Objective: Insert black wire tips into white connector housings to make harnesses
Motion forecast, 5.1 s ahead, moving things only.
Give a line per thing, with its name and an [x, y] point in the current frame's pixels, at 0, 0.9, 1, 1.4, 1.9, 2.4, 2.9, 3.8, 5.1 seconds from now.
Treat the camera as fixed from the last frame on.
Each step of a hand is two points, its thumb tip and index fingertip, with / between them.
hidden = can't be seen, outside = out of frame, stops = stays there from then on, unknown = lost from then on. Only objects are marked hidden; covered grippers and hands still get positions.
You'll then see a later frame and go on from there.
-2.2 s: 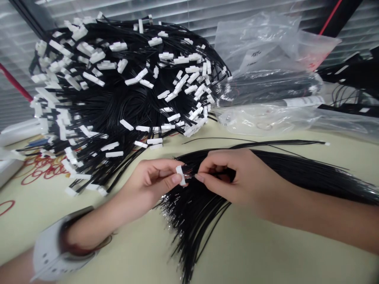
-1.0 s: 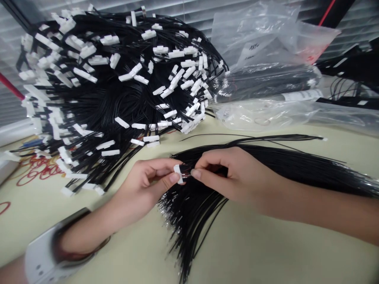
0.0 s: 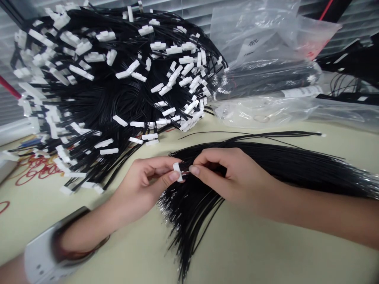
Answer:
black wire harness with white connector: [178, 172] [180, 173] [181, 174] [182, 176] [184, 181] [184, 182] [186, 184] [179, 172] [177, 165]
single black wire with metal tip: [188, 170] [188, 175] [189, 177] [189, 178] [191, 181] [190, 182] [191, 185] [189, 173] [190, 165]
left hand: [182, 175]/[188, 168] [184, 176]/[189, 172] [182, 178]/[190, 172] [183, 180]/[193, 174] [185, 186]/[191, 183] [186, 184]/[193, 186] [189, 186]/[194, 188] [184, 173]/[187, 172] [181, 166]/[184, 166]
right hand: [195, 169]/[195, 178] [196, 175]/[198, 182] [196, 176]/[197, 182] [196, 178]/[198, 184] [199, 180]/[200, 187] [199, 185]/[196, 189] [199, 186]/[198, 192] [194, 172]/[198, 178] [201, 169]/[190, 163]

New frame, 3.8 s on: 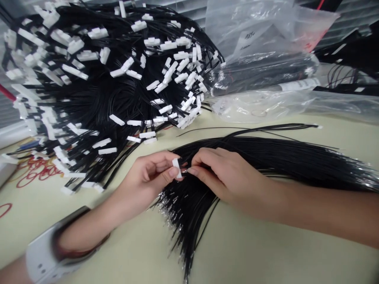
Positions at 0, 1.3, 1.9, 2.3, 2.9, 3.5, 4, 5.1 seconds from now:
black wire harness with white connector: [177, 169] [175, 162] [177, 166] [179, 167] [178, 164] [170, 163] [171, 166] [172, 166]
single black wire with metal tip: [187, 170] [187, 162] [187, 169] [188, 170] hidden hidden hidden hidden
single black wire with metal tip: hidden hidden hidden hidden hidden [191, 196] [193, 169] [187, 157]
left hand: [182, 169]/[184, 169] [179, 163]/[181, 162] [178, 165]/[185, 158] [180, 167]/[187, 161] [182, 164]/[186, 156] [173, 161]/[178, 154] [174, 164]/[178, 158] [175, 165]/[179, 156]
right hand: [191, 168]/[196, 174] [198, 165]/[188, 159] [199, 173]/[185, 161] [197, 175]/[183, 162] [200, 192]/[191, 191] [200, 190]/[198, 202] [199, 169]/[202, 179] [194, 161]/[191, 166]

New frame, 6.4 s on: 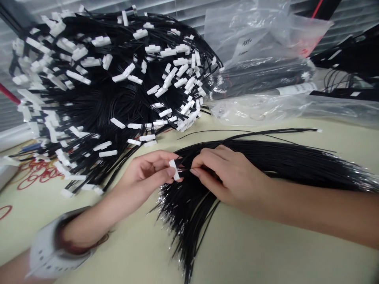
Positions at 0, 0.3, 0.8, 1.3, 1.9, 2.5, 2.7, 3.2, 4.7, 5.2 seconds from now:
black wire harness with white connector: [175, 170] [177, 172] [174, 168] [175, 171] [178, 177] [179, 183] [180, 184] [179, 180] [172, 175] [171, 174]
single black wire with metal tip: [188, 170] [189, 172] [191, 169] [189, 174] [188, 182] [187, 186] [187, 187] [187, 183] [186, 175] [186, 175]
left hand: [177, 169]/[181, 159] [179, 172]/[187, 161] [178, 167]/[184, 158] [178, 168]/[185, 161] [183, 177]/[189, 168] [184, 184]/[192, 176] [184, 183]/[193, 177] [181, 179]/[188, 168] [176, 172]/[183, 163] [175, 172]/[182, 161]
right hand: [196, 170]/[196, 174] [196, 172]/[196, 175] [201, 173]/[201, 176] [198, 175]/[197, 179] [199, 181]/[196, 186] [199, 183]/[195, 187] [200, 183]/[196, 187] [196, 182]/[195, 185] [201, 177]/[192, 176] [202, 177]/[194, 177]

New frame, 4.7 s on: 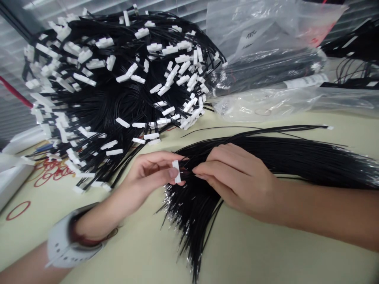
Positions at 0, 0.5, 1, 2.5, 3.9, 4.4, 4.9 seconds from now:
black wire harness with white connector: [176, 171] [176, 171] [176, 171] [181, 179] hidden hidden hidden
left hand: [180, 169]/[187, 159] [179, 168]/[186, 158] [179, 170]/[186, 159] [185, 178]/[193, 166] [267, 168]/[244, 131] [262, 168]/[237, 127] [255, 173]/[236, 147]
right hand: [206, 173]/[197, 172] [206, 173]/[198, 173] [207, 175]/[199, 177] [205, 178]/[199, 179] unknown

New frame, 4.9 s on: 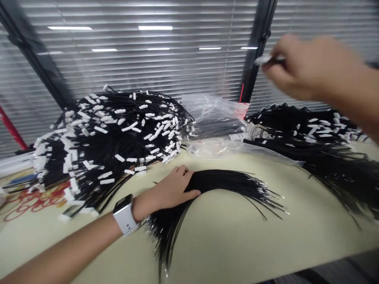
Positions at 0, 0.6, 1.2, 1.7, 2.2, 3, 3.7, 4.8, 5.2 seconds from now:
black wire harness with white connector: hidden [156, 175] [150, 174] [151, 182] [154, 183] [153, 185] [154, 187] [149, 186] [150, 188]
single black wire with metal tip: hidden hidden hidden hidden hidden [168, 213] [160, 198] [165, 188] [165, 187]
left hand: [203, 192]/[197, 177] [161, 185]/[160, 181] [154, 177]/[154, 176] [158, 184]/[157, 182] [159, 187]/[157, 184] [158, 189]/[159, 186] [158, 191]/[159, 189] [153, 189]/[156, 185] [154, 192]/[158, 188]

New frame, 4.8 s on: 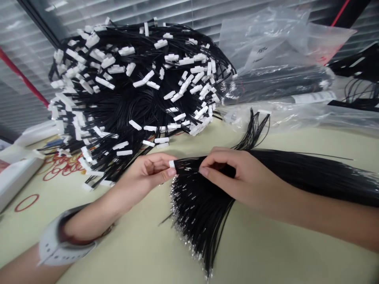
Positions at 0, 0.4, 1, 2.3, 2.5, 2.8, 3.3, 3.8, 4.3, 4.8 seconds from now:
black wire harness with white connector: [172, 164] [174, 167] [181, 175] [183, 179] [184, 179] [185, 178] [185, 178] [187, 186] [182, 172] [186, 178]
single black wire with metal tip: [197, 170] [196, 168] [198, 174] [197, 178] [196, 179] [197, 177] [197, 178] [196, 187] [203, 170] [195, 176]
left hand: [178, 169]/[182, 164] [180, 174]/[185, 169] [187, 182]/[196, 173] [188, 183]/[196, 169] [189, 184]/[196, 172] [189, 184]/[195, 173] [190, 185]/[195, 171] [193, 192]/[198, 180] [189, 180]/[194, 170] [191, 185]/[196, 175]
right hand: [204, 169]/[202, 177] [204, 169]/[201, 176] [207, 176]/[209, 182] [207, 180]/[207, 187] [207, 180]/[205, 185] [205, 179]/[205, 185] [206, 179]/[206, 184] [206, 184]/[206, 192] [212, 167]/[200, 169] [204, 176]/[205, 183]

